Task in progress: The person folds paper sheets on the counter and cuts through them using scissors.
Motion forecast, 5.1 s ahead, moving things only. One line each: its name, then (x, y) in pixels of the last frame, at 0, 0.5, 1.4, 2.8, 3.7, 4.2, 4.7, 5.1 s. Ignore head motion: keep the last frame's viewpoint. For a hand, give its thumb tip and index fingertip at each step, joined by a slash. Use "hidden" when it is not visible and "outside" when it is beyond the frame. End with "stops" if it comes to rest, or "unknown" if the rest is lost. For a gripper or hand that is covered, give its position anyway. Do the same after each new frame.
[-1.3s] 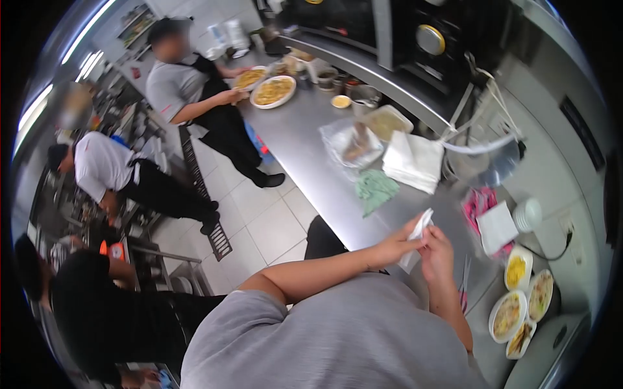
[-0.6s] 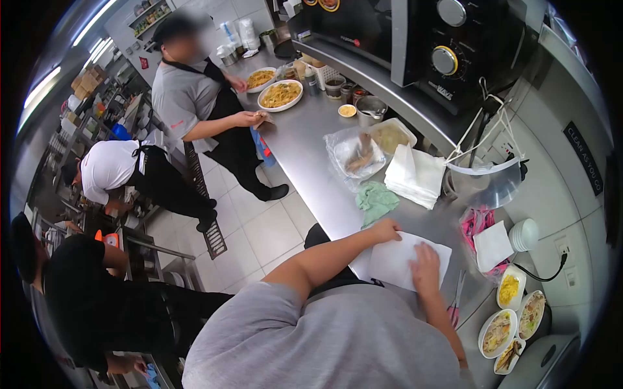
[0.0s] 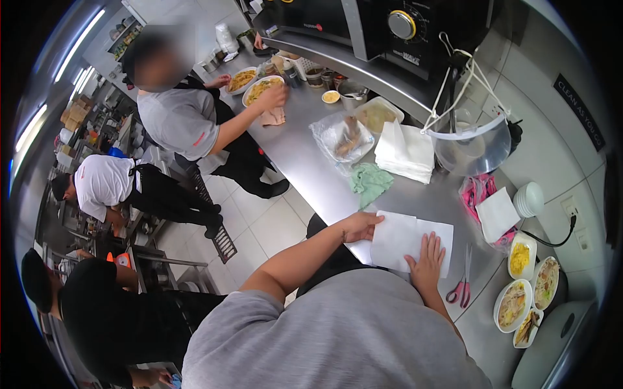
white paper sheet: (401, 242) (404, 245) (432, 206) (414, 252) (425, 247) (417, 248) (423, 246) (423, 243)
left hand: (383, 219)/(387, 223) (379, 209)/(389, 219) (407, 200)/(423, 200) (428, 221)/(434, 220) (406, 218)/(414, 216) (402, 226)/(401, 222) (406, 217)/(396, 213) (406, 212)/(397, 207)
right hand: (407, 257)/(427, 236) (407, 259)/(430, 239) (421, 225)/(424, 219) (434, 229)/(428, 226) (461, 237)/(453, 227) (452, 251)/(454, 247) (457, 256)/(468, 248) (455, 256)/(467, 248)

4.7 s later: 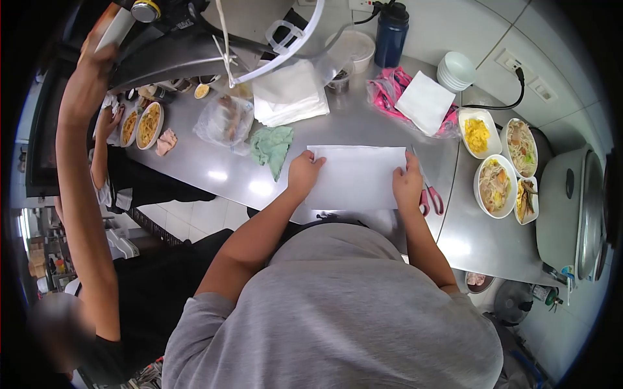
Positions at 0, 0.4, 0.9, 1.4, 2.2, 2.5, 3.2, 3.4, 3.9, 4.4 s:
white paper sheet: (356, 178) (355, 174) (353, 176) (342, 165) stops
left hand: (323, 159)/(312, 160) (320, 154)/(309, 153) (317, 155)/(307, 151) (115, 77)/(117, 71) (142, 294)/(120, 249) (150, 357)/(109, 326) (238, 163)/(222, 161) (247, 164)/(230, 159) stops
right hand: (400, 168)/(408, 154) (399, 169)/(407, 154) (376, 175)/(379, 156) (371, 175)/(373, 160) (368, 163)/(370, 148) (353, 166)/(350, 150) (362, 177)/(355, 162) stops

